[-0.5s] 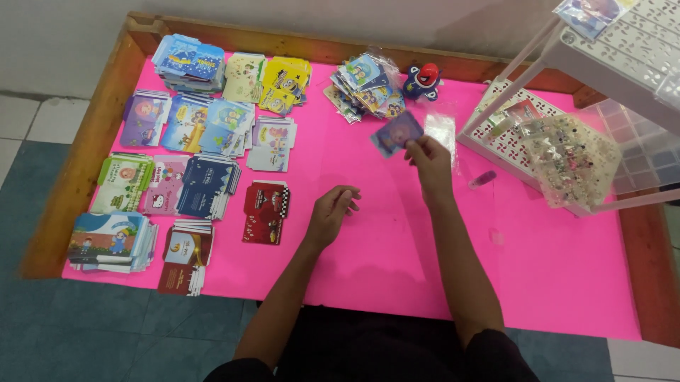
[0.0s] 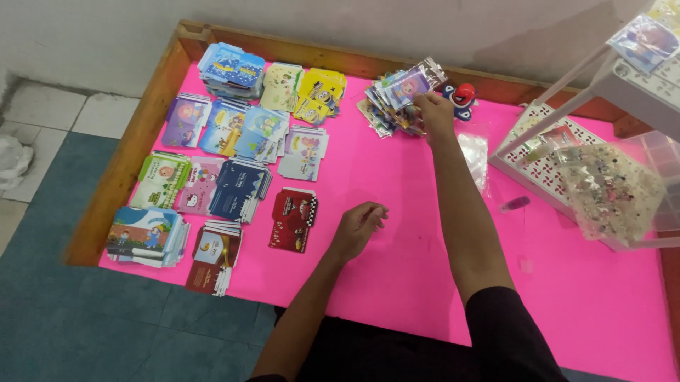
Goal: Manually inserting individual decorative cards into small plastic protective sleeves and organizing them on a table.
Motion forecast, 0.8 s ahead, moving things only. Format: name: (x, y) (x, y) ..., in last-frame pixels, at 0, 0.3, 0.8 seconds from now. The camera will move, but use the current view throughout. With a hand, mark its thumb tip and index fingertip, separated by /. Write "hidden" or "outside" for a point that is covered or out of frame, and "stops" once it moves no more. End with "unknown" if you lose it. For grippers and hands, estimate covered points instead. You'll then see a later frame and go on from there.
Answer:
left hand: (378, 211)/(386, 213) (380, 211)/(388, 214) (377, 203)/(382, 197)
right hand: (416, 98)/(415, 101) (410, 104)/(432, 89) (413, 204)/(416, 187)

